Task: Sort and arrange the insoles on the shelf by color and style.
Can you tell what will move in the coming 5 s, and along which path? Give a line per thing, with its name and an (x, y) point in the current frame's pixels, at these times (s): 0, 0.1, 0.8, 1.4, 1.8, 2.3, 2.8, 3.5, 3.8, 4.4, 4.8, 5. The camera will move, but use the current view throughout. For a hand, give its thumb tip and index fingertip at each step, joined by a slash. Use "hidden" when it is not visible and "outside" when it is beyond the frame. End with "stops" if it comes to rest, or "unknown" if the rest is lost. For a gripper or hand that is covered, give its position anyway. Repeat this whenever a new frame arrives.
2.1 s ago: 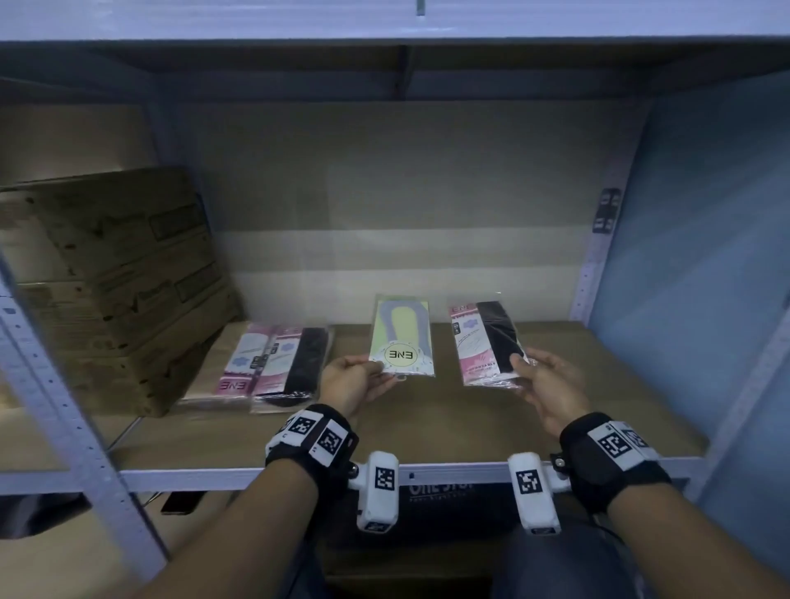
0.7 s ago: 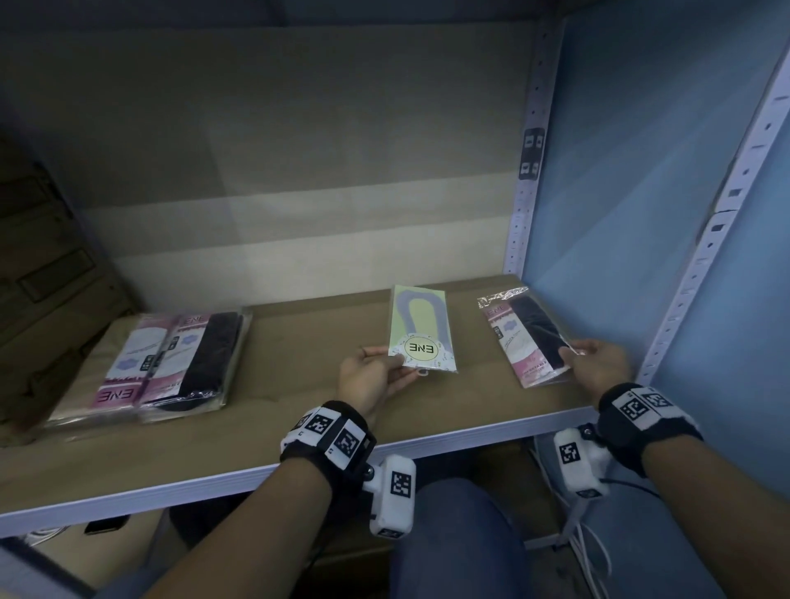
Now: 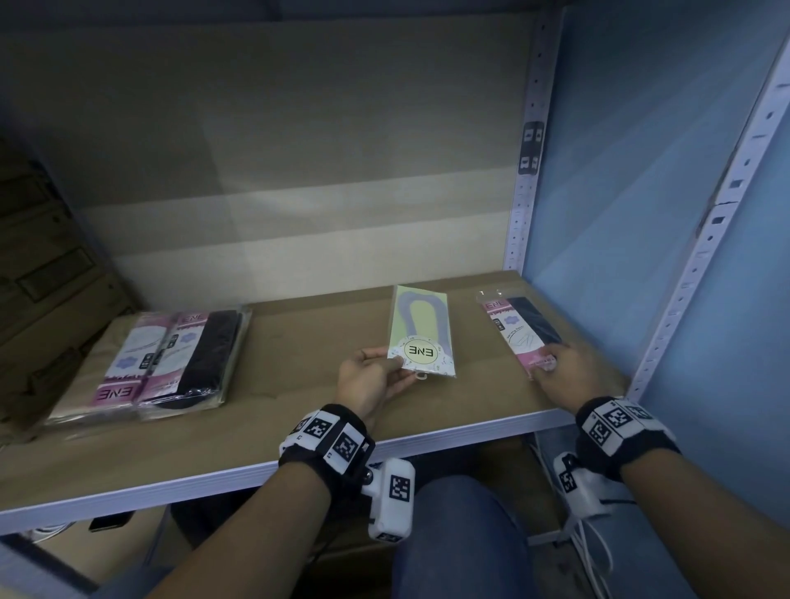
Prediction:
green pack with gray insole: (421, 330) (423, 330) (436, 325) (447, 395) (443, 386) (423, 335) (443, 326) (450, 341) (443, 338) (450, 342) stops
left hand: (402, 363)/(392, 354) (403, 363)/(393, 355) (420, 363)/(409, 353) (380, 355)/(383, 335) (379, 367)/(383, 372) (401, 368)/(388, 366) (428, 365)/(418, 346) (439, 375)/(440, 367) (400, 358)/(398, 343) (157, 375)/(156, 357) (78, 397)/(50, 396) (80, 398)/(60, 407)
right hand: (539, 368)/(543, 362) (538, 365)/(541, 359) (465, 348)/(467, 354) (502, 354)/(482, 355) (498, 340)/(507, 321) (447, 376)/(454, 352) (464, 353)/(471, 341) (480, 374)/(481, 368) (454, 360)/(454, 343) (252, 361)/(266, 347) (187, 375)/(209, 383) (188, 379)/(209, 386)

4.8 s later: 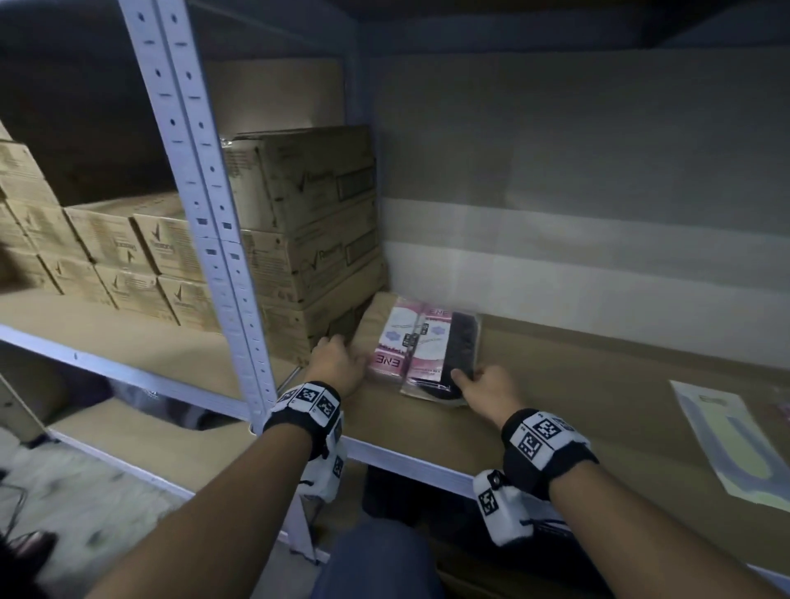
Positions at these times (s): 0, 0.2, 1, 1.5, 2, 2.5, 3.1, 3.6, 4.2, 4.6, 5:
beige insole pack, pink label: (386, 333) (386, 338) (395, 340) (435, 341) (550, 359) (660, 385) (736, 412) (709, 421) (755, 418) (754, 417) (735, 513)
black insole pack, pink label: (442, 351) (442, 351) (473, 352) (554, 348) (671, 375) (784, 420) outside outside outside stops
left hand: (367, 354)/(342, 344) (365, 355)/(343, 355) (364, 357)/(363, 352) (420, 359)/(410, 347) (528, 382)/(515, 370) (632, 412)/(616, 396) (712, 441)/(688, 421) (687, 444)/(666, 426) (725, 445)/(708, 428) (737, 450)/(697, 424) (680, 466)/(684, 438)
right hand: (455, 371)/(463, 384) (451, 373)/(459, 385) (488, 368)/(491, 363) (577, 379)/(574, 372) (704, 415)/(694, 404) outside outside outside outside outside outside

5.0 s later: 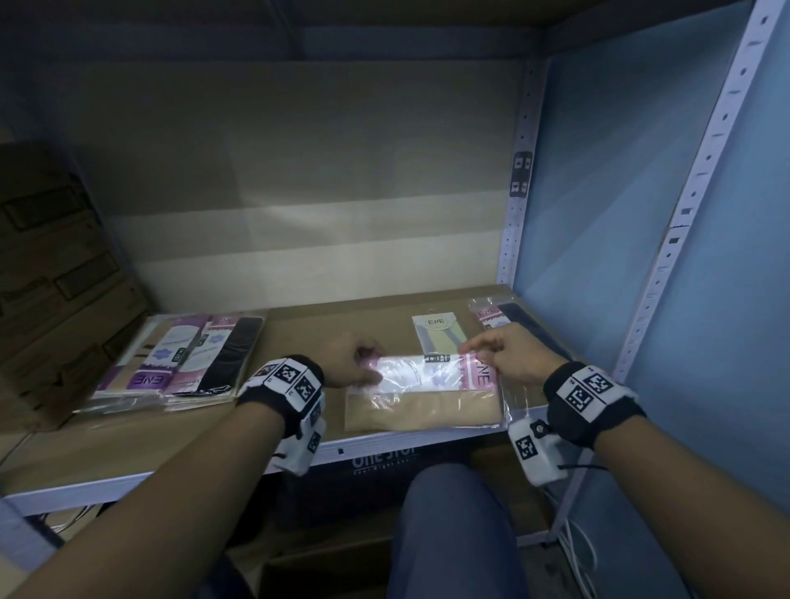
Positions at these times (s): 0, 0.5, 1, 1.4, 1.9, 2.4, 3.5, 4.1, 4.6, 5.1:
beige insole pack, pink label: (423, 393) (396, 326) (393, 318) (374, 343) (366, 351) (352, 353) stops
beige insole pack, purple label: (152, 356) (152, 356) (152, 356) (152, 356) (152, 356) (152, 356) (156, 359) (208, 335) (319, 325) (372, 320)
black insole pack, pink label: (217, 356) (217, 356) (217, 356) (217, 356) (217, 356) (217, 356) (207, 350) (276, 318) (387, 313) (440, 315)
left hand: (382, 376)/(388, 355) (372, 358)/(358, 350) (385, 368)/(372, 348) (372, 377)/(360, 353) (370, 387)/(359, 369) (224, 354)/(215, 342) (97, 372)/(88, 377) (163, 371)/(152, 370) (288, 365)/(278, 360) (345, 356)/(337, 349)
right hand: (479, 355)/(460, 350) (447, 348)/(458, 322) (415, 369)/(422, 344) (398, 375)/(403, 357) (398, 383)/(400, 376) (299, 351)/(299, 348) (229, 364)/(247, 356) (305, 335)/(314, 321) (419, 333)/(418, 323) (473, 333)/(471, 322)

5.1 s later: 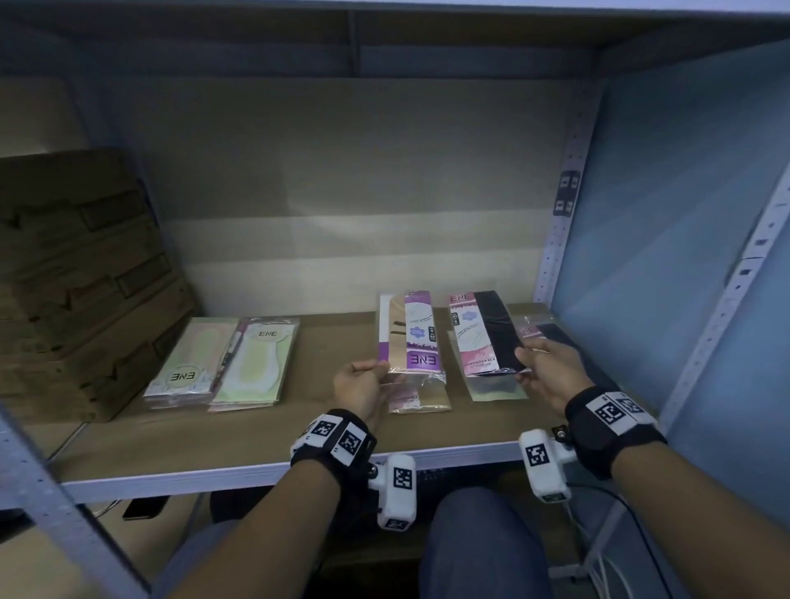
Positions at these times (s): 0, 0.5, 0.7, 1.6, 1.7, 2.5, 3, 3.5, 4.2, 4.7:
beige insole pack, purple label: (410, 333) (445, 339) (445, 339) (441, 336) (437, 337) (444, 410) (406, 327) (369, 345) (339, 373) (333, 364)
black insole pack, pink label: (485, 333) (554, 343) (561, 356) (567, 355) stops
left hand: (387, 370)/(380, 361) (426, 374)/(416, 366) (425, 372)/(416, 365) (422, 375)/(412, 366) (420, 377)/(409, 369) (389, 388)/(393, 386) (377, 369)/(371, 365) (349, 375)/(334, 361) (320, 403)/(324, 390) (185, 381)/(177, 374)
right hand: (518, 354)/(516, 342) (594, 355)/(588, 347) (607, 364)/(604, 358) (465, 371)/(465, 366) (462, 373)/(461, 367) (497, 364)/(481, 360) (442, 364)/(448, 356) (406, 371)/(401, 364) (371, 400)/(365, 409) (299, 381)/(302, 380)

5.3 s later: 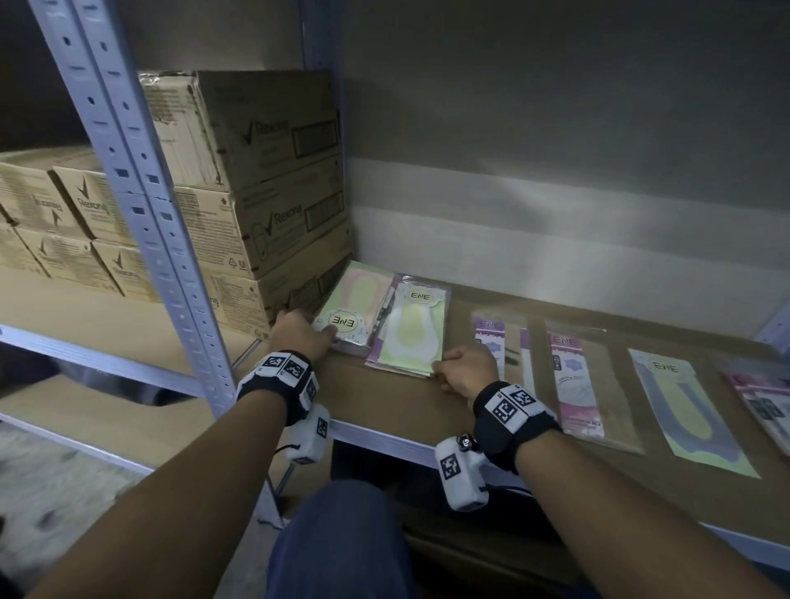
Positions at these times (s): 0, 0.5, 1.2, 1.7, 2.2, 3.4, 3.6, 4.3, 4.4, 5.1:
green pack with pink insole: (354, 304) (356, 296) (509, 327) (595, 353) (583, 356) (611, 366) (602, 385) (591, 400) (593, 372) (664, 371)
green pack with white insole: (412, 327) (449, 327) (634, 350) (747, 381) (740, 409) outside stops
left hand: (336, 326)/(313, 325) (331, 311)/(327, 307) (481, 358)/(468, 347) (571, 388)/(556, 375) (558, 391)/(543, 380) (594, 411)/(576, 398) (571, 380)/(555, 369) (533, 380)/(532, 379) (538, 380)/(534, 378) (646, 431)/(623, 380)
right hand: (431, 366)/(436, 362) (477, 353)/(477, 343) (667, 396)/(663, 376) (779, 438)/(777, 415) (777, 458)/(767, 432) (653, 423)/(652, 407) (688, 419)/(671, 403) (717, 416)/(732, 397) (693, 415)/(702, 402) (719, 435)/(709, 423)

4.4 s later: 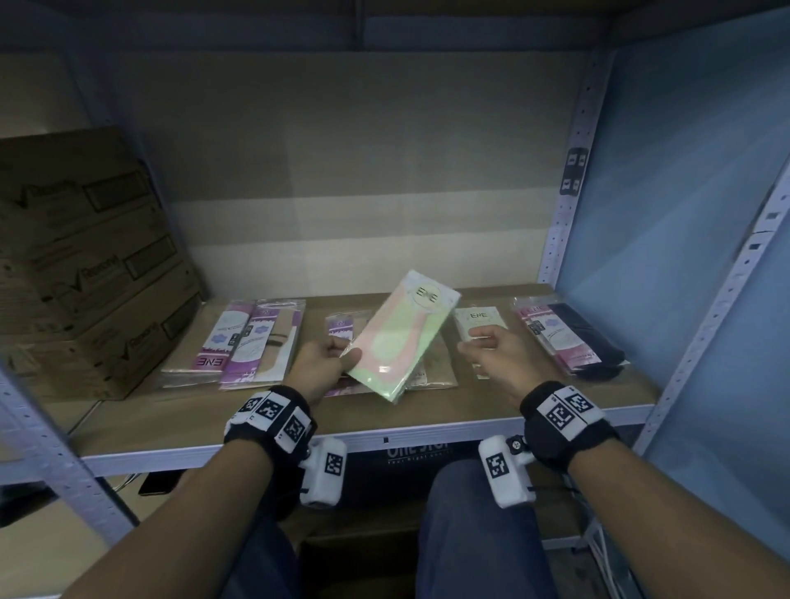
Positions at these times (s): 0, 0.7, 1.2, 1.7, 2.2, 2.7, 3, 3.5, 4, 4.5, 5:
green pack with pink insole: (401, 335) (446, 319) (499, 336) (493, 340) (485, 336) stops
beige insole pack, pink label: (210, 338) (210, 338) (210, 338) (210, 338) (210, 338) (210, 338) (210, 338) (201, 341) (203, 331) (283, 320) (359, 320)
beige insole pack, purple label: (264, 343) (264, 343) (264, 343) (264, 343) (264, 343) (264, 343) (264, 343) (265, 343) (295, 334) (373, 316) (445, 321)
left hand: (358, 353)/(354, 352) (434, 365)/(419, 334) (494, 364)/(484, 346) (485, 373)/(482, 354) (380, 340)/(379, 321) (221, 363)/(216, 351) (186, 361)/(173, 365) (178, 368)/(163, 371) (175, 336)/(174, 331) (264, 345)/(255, 337) (337, 352)/(328, 345)
right hand: (459, 344)/(468, 333) (482, 353)/(476, 346) (528, 361)/(526, 350) (530, 369)/(523, 358) (443, 342)/(444, 324) (318, 354)/(322, 343) (279, 359)/(294, 368) (279, 368)/(292, 367) (309, 349)/(311, 338) (394, 341)/(393, 328) (470, 350)/(468, 339)

